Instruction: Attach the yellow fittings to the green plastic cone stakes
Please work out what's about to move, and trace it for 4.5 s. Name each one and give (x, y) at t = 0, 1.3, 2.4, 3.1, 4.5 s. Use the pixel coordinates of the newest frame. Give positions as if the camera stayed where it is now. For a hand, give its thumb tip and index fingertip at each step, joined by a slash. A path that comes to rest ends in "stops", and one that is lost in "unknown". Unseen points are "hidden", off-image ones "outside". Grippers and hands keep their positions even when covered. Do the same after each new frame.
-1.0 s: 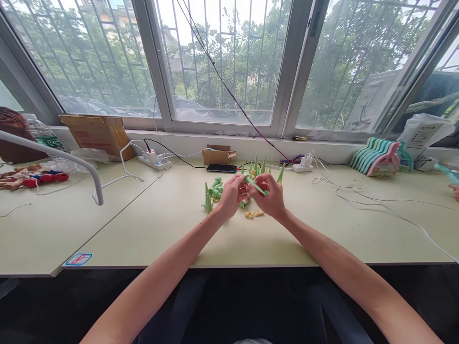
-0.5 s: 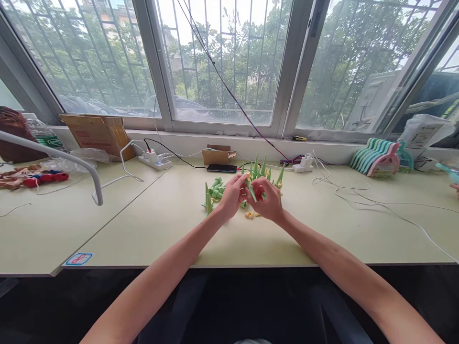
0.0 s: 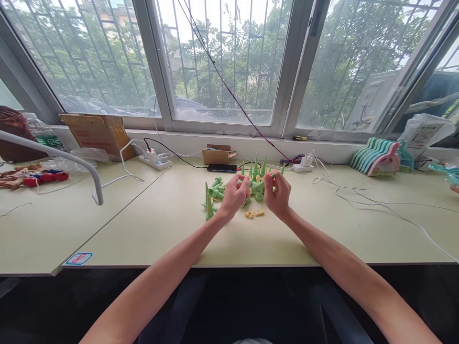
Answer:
green plastic cone stake: (273, 185) hidden (247, 191) (247, 190) (244, 187)
small yellow fitting: (249, 181) (251, 191) hidden hidden hidden
left hand: (251, 177)/(249, 183) (250, 182)/(248, 186) (247, 204)/(247, 194) (246, 185)/(244, 182) (243, 172)/(240, 175)
right hand: (267, 176)/(267, 184) (253, 184)/(258, 190) (258, 179)/(257, 183) (256, 179)/(255, 184) (246, 187)/(251, 194)

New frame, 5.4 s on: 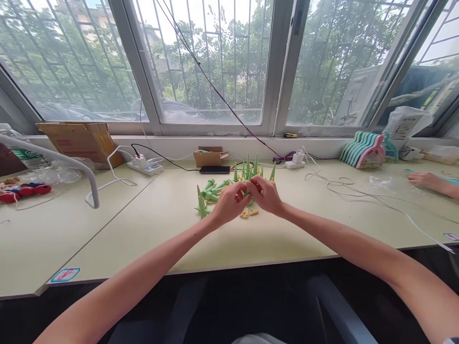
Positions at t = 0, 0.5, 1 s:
green plastic cone stake: (247, 194) (240, 185) (235, 181)
left hand: (250, 195)/(249, 194) (245, 194)/(245, 188) (240, 189)/(239, 188)
right hand: (248, 183)/(254, 190) (250, 193)/(251, 199) (247, 203)/(249, 207)

